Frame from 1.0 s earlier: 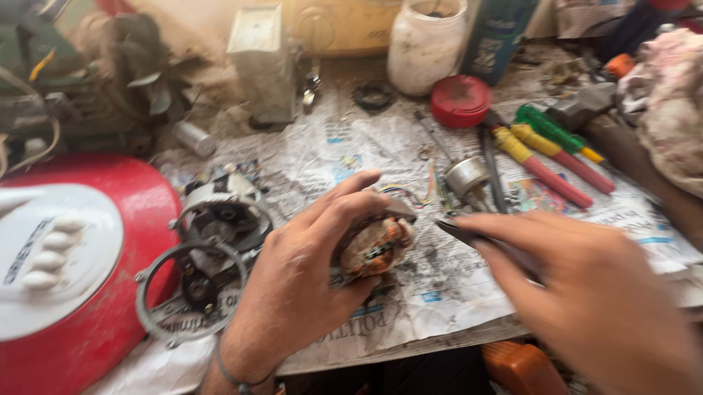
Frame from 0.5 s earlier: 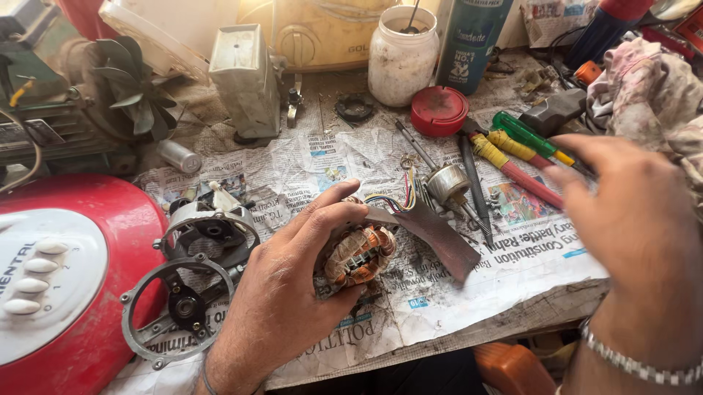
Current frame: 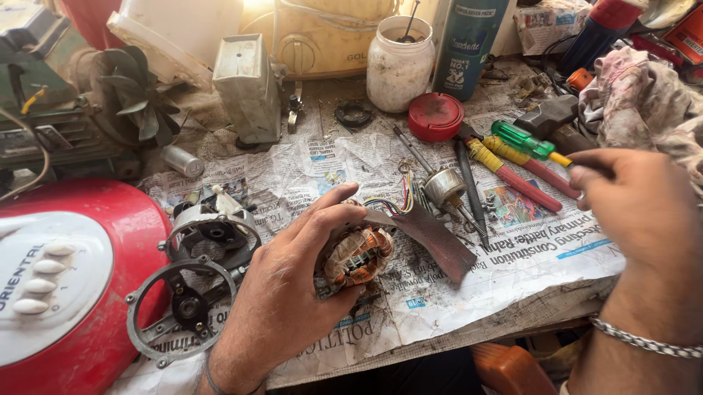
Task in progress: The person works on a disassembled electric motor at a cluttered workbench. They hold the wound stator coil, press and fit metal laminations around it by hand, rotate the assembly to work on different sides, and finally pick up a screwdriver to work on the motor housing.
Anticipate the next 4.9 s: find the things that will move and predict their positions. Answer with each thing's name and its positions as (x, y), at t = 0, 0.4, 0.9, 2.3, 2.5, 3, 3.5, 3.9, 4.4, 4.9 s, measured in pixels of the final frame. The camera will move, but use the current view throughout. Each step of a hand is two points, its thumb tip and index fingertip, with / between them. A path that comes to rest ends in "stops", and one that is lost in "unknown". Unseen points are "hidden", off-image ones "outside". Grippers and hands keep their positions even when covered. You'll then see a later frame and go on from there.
green-handled screwdriver: (542, 149) (557, 108) (459, 182) (561, 156) (506, 175) (490, 189) stops
stained cloth rag: (643, 104) (643, 104) (643, 104) (643, 104) (643, 104) (653, 113) outside outside (671, 93) (671, 93)
left hand: (361, 292)/(361, 214) (361, 293)/(363, 215) (362, 291)/(362, 216) (359, 281)/(350, 208) (355, 285)/(340, 205) (354, 287)/(339, 204) (353, 288)/(340, 205) (353, 289)/(340, 202) (353, 289)/(342, 206) (362, 288)/(352, 208)
right hand: (572, 174)/(572, 157) (575, 161)/(551, 164) (461, 229)/(451, 208) (567, 167)/(566, 160) (548, 204)/(547, 183) (643, 146)/(634, 132) (646, 141)/(640, 130) (648, 139)/(645, 131) (655, 142)/(655, 136) (657, 128)/(650, 122)

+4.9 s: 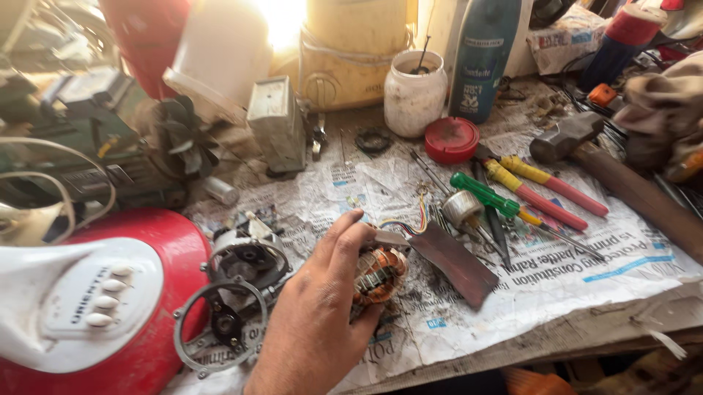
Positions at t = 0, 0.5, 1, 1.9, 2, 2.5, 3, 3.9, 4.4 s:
amber-handled tester screwdriver: hidden (548, 288) (563, 241) (448, 349) (439, 347) (450, 341) stops
left hand: (379, 307)/(367, 230) (384, 315)/(377, 245) (385, 315)/(376, 243) (386, 314)/(362, 229) (384, 313)/(360, 230) (383, 308)/(346, 229) (390, 303)/(353, 242) stops
right hand: (687, 140)/(680, 134) (567, 259)/(568, 233) (532, 270)/(542, 228) (406, 332)/(408, 309) (400, 330)/(401, 305) (397, 320)/(403, 303) stops

